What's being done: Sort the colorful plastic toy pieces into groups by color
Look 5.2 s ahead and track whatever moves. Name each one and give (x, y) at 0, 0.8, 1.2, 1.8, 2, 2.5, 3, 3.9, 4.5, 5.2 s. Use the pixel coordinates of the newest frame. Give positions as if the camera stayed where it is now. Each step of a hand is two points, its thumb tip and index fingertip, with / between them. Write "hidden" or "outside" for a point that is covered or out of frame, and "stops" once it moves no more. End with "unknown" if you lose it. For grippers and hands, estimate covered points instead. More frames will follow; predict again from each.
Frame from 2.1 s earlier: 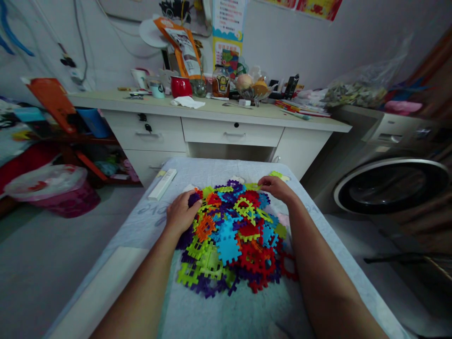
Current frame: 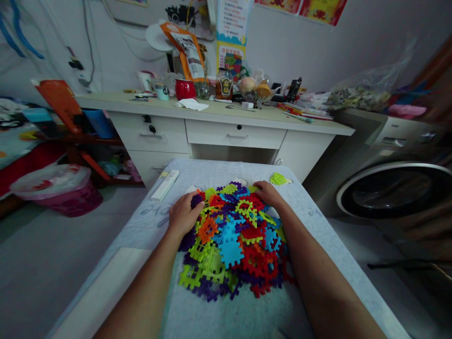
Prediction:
solid red square piece: hidden (262, 194) (262, 194) (261, 194) (264, 192) (276, 194) (294, 204) stops
light blue window piece: (266, 203) (266, 203) (266, 203) (266, 203) (266, 203) (266, 203) (266, 203) (266, 202) (281, 196) (318, 242)
right hand: (257, 192)/(252, 187) (292, 182)/(293, 181) (287, 185)/(285, 180) (267, 193)/(265, 190) (266, 197)/(264, 194) (279, 192)/(277, 191) unknown

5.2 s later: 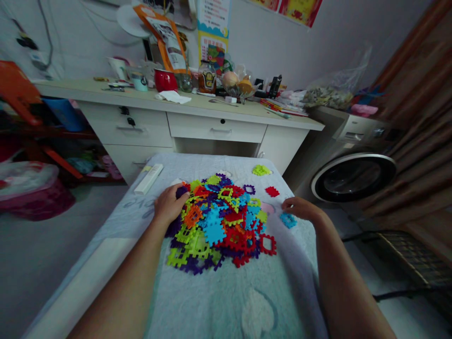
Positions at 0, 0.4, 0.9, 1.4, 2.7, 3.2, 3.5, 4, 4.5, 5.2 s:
purple square frame piece: (249, 189) (250, 188) (248, 179) (228, 170) stops
purple plastic piece: hidden hidden hidden hidden hidden hidden (218, 189) (234, 170) (231, 169) (228, 168)
right hand: (285, 211)/(283, 213) (255, 194)/(250, 186) (247, 184)/(247, 179) (232, 173)/(232, 170) (219, 186)/(210, 182) (220, 191)/(216, 188) (225, 186)/(219, 183) (240, 169)/(238, 168) unknown

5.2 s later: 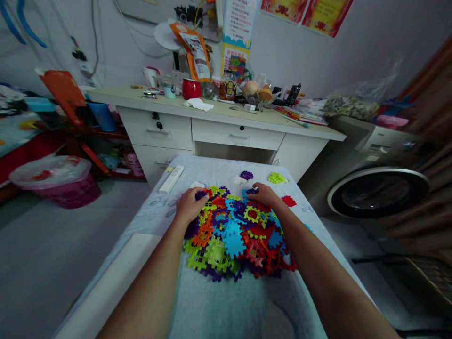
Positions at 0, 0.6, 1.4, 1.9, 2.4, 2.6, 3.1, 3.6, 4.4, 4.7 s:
purple plastic piece: (251, 191) (253, 175) stops
red cutout plastic piece: hidden hidden (263, 204) (263, 204) (263, 204) (263, 204) (263, 204) (268, 206) (303, 202) (302, 202)
right hand: (248, 196)/(252, 188) (252, 179)/(257, 176) (268, 191)/(268, 185) (278, 207)/(276, 205) (280, 208)/(276, 206) (274, 210)/(271, 204) (270, 210)/(266, 205) (271, 211)/(271, 210) (298, 203)/(301, 202) (299, 205)/(301, 203)

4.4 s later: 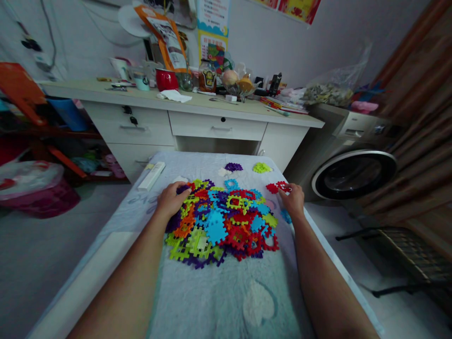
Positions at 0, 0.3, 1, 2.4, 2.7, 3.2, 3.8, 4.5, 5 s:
light blue window piece: (286, 216) (286, 216) (286, 216) (286, 216) (286, 216) (289, 214) (293, 208) (296, 210) hidden
light blue plastic piece: (256, 194) (256, 194) (258, 194) (291, 209) (290, 211) (289, 212) (293, 207) (296, 209) hidden
light blue gear piece: hidden hidden hidden (263, 209) (263, 209) (263, 209) (263, 209) (264, 208) (291, 203)
right hand: (279, 189)/(283, 188) (281, 191)/(284, 189) (259, 195)/(258, 191) (293, 202)/(292, 205) (295, 205)/(293, 206) (283, 219)/(286, 204) (290, 211)/(294, 200) (264, 213)/(266, 206) (291, 208)/(293, 201)

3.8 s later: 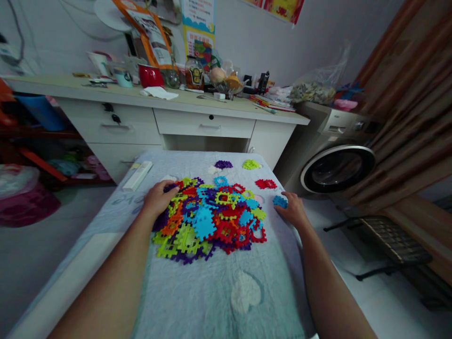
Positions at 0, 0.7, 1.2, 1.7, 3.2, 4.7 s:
light blue gear piece: (252, 203) (253, 203) (278, 197) (280, 201) (274, 199) (274, 199)
solid lime green piece: (259, 215) (259, 215) (259, 215) (259, 215) (256, 198) (252, 165)
right hand: (278, 205)/(281, 194) (252, 208)/(254, 201) (278, 201)/(280, 195) (284, 201)/(285, 196) (259, 205)/(255, 191) (241, 189)/(238, 183)

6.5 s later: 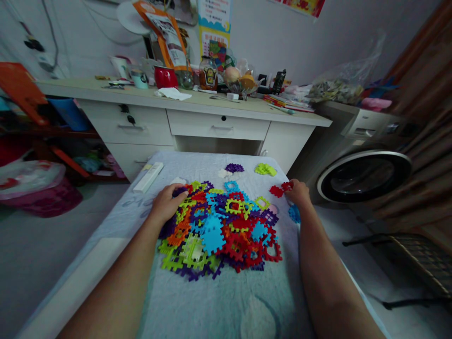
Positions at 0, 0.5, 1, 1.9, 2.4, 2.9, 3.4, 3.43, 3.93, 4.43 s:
lime green square frame piece: (262, 202) (262, 202) (262, 202) (262, 202) (262, 203) (269, 181) (262, 167) stops
right hand: (286, 190)/(288, 184) (281, 192)/(281, 184) (278, 190)/(280, 181) (263, 197)/(265, 193) (266, 203)/(263, 198) (272, 180)/(273, 180) (271, 166)/(269, 165) (270, 166)/(268, 164) (268, 173)/(264, 170) (235, 187)/(235, 183)

